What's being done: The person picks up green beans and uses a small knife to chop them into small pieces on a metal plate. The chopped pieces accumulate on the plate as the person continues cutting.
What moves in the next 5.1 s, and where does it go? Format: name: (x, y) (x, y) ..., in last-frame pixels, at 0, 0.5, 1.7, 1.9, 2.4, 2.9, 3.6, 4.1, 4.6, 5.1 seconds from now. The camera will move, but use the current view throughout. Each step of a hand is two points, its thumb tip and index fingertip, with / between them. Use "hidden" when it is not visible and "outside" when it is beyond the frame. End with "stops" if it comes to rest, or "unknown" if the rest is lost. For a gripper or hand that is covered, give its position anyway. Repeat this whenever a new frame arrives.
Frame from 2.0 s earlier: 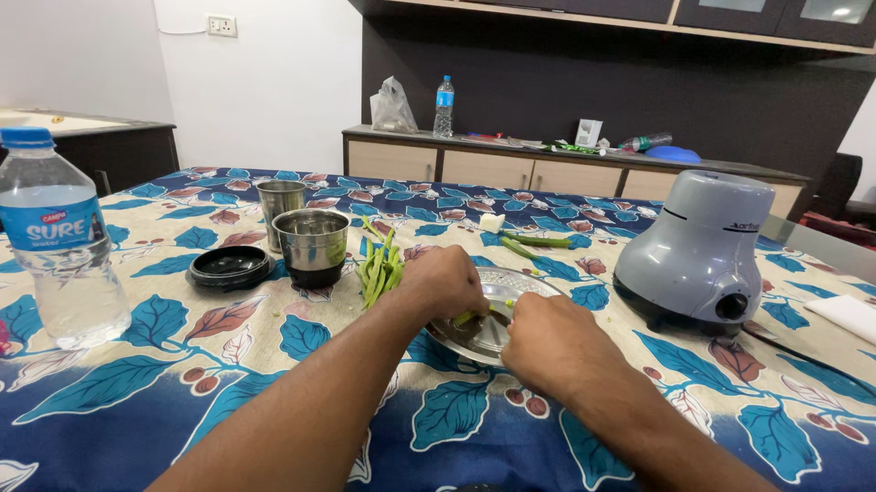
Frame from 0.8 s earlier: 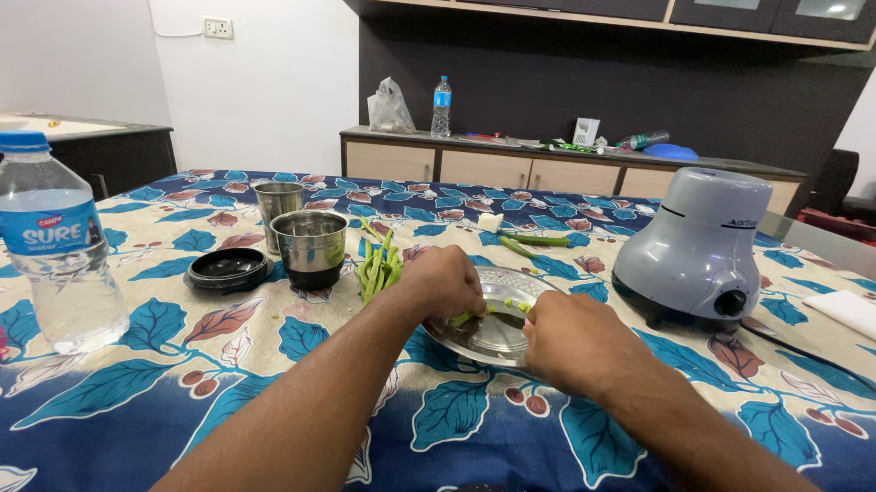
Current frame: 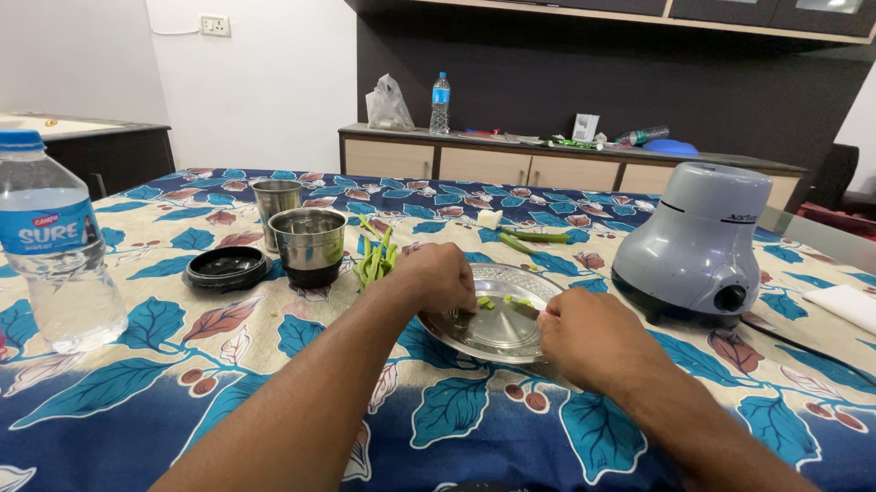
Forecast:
small knife with pink handle: (531, 313) (538, 310) (508, 308) (504, 309) (514, 319) (524, 325) (543, 327) (527, 314) (535, 319) (512, 313)
right hand: (546, 318)/(548, 331) (554, 316)/(557, 328) (519, 314)/(535, 329) (516, 328)/(534, 337) (527, 335)/(545, 340) (539, 334)/(545, 346) (555, 333)/(562, 333) (536, 320)/(539, 327) (546, 330)/(552, 334) (524, 322)/(532, 334)

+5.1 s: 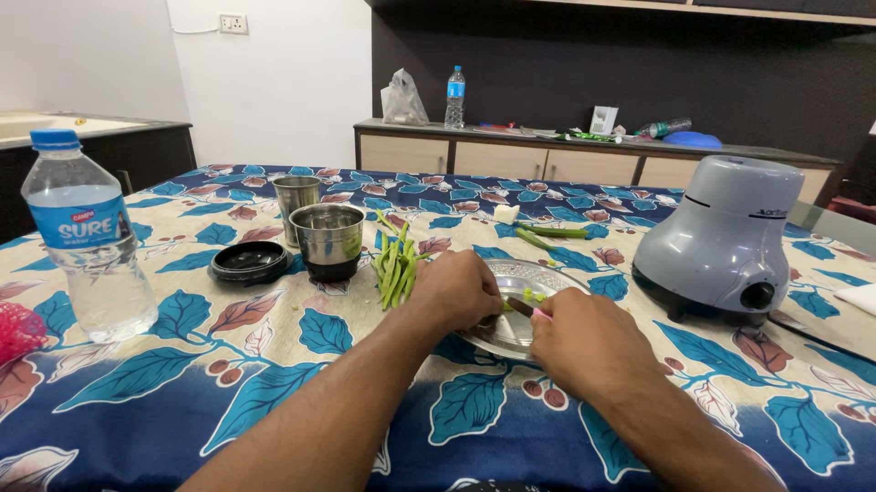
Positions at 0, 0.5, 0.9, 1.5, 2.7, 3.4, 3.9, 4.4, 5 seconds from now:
small knife with pink handle: (527, 309) (518, 316) (518, 319) (554, 323) (521, 310) (513, 317) (511, 317) (552, 309) (536, 313)
right hand: (539, 318)/(546, 330) (533, 336)/(548, 344) (533, 363)/(550, 359) (568, 328)/(574, 338) (533, 319)/(544, 334) (528, 337)/(541, 349) (530, 348)/(543, 348) (568, 315)/(572, 331) (548, 323)/(556, 335)

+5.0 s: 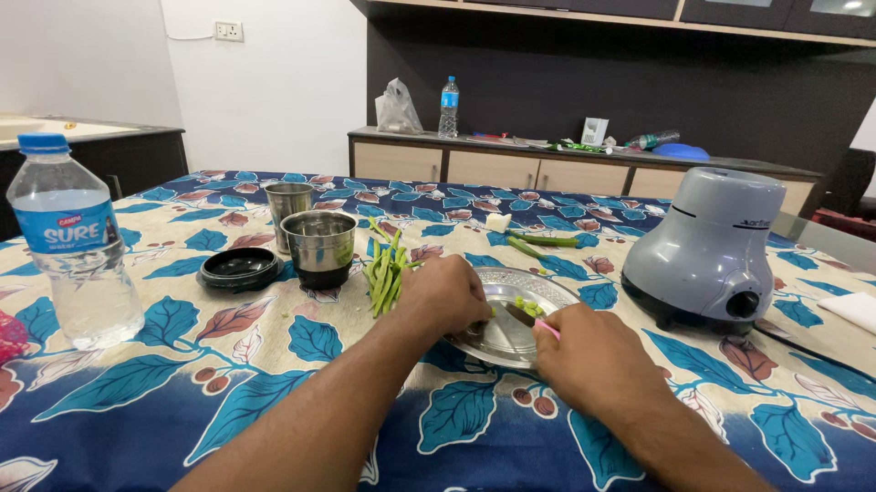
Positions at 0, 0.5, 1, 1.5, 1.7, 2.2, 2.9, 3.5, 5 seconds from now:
small knife with pink handle: (528, 320) (513, 316) (508, 325) (516, 329) (541, 320) (543, 310) (527, 320) (517, 318) (521, 332)
right hand: (539, 330)/(548, 342) (523, 325)/(538, 344) (521, 337)/(541, 350) (529, 340)/(551, 356) (550, 329)/(558, 344) (552, 322)/(559, 333) (538, 326)/(547, 344) (528, 326)/(540, 348) (535, 344)/(553, 359)

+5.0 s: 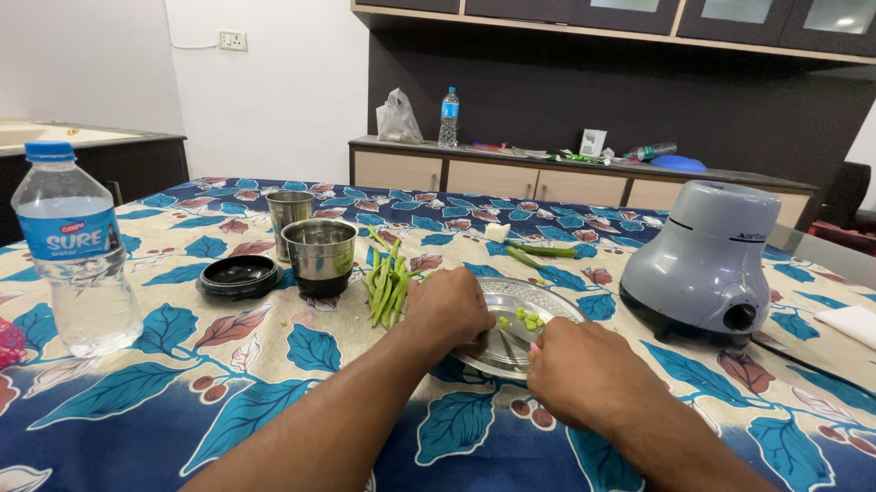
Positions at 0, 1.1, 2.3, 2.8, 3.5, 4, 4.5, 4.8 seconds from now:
small knife with pink handle: (521, 342) (523, 325) (510, 329) (510, 328) (510, 335) (555, 336) (578, 310) (530, 320)
right hand: (536, 354)/(554, 369) (533, 335)/(541, 348) (519, 343)/(543, 354) (521, 341)/(543, 352) (526, 347)/(545, 358) (562, 345)/(570, 349) (575, 318)/(587, 336) (538, 331)/(549, 341)

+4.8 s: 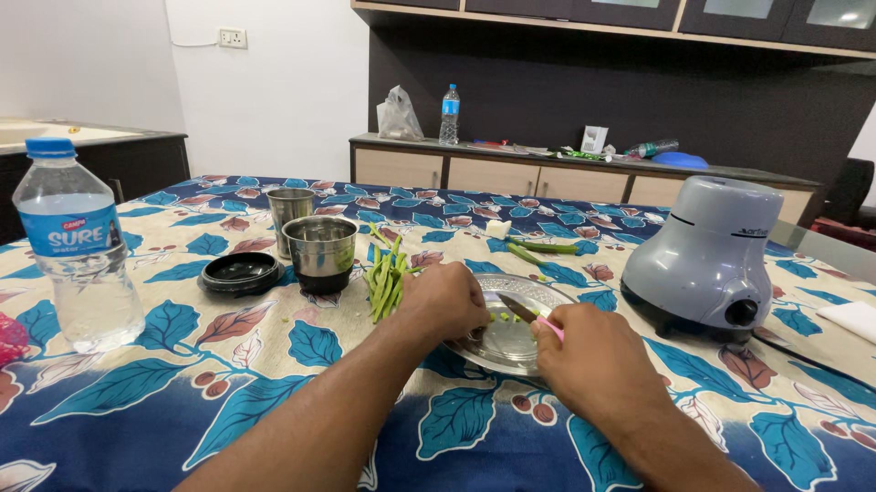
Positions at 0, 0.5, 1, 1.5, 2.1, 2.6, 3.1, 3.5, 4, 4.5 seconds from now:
small knife with pink handle: (530, 316) (509, 322) (503, 323) (505, 325) (523, 339) (518, 324) (504, 321) (539, 330) (580, 316) (528, 325)
right hand: (538, 327)/(549, 337) (521, 328)/(536, 341) (511, 338)/(534, 352) (517, 337)/(537, 348) (536, 350)/(547, 364) (533, 334)/(538, 346) (515, 334)/(531, 348) (551, 341)/(562, 349) (588, 328)/(597, 333) (538, 337)/(547, 339)

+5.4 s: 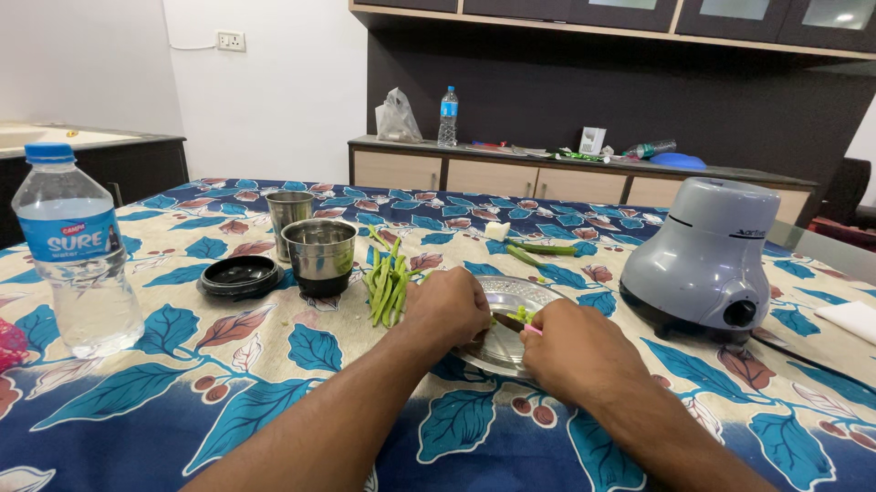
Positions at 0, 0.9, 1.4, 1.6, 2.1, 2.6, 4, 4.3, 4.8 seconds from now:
small knife with pink handle: (515, 324) (503, 323) (521, 342) (549, 338) (530, 324) (545, 319) (502, 326) (499, 330) (530, 340)
left hand: (481, 320)/(480, 319) (477, 311)/(472, 311) (475, 313)/(474, 317) (475, 321)/(481, 320) (479, 323)/(465, 309) (477, 324)/(461, 309) (486, 324)/(473, 319) stops
right hand: (530, 336)/(535, 344) (520, 334)/(541, 338) (539, 354)/(550, 366) (566, 347)/(571, 356) (541, 336)/(549, 347) (551, 335)/(559, 348) (512, 340)/(534, 353) (511, 346)/(533, 352) (546, 351)/(557, 369)

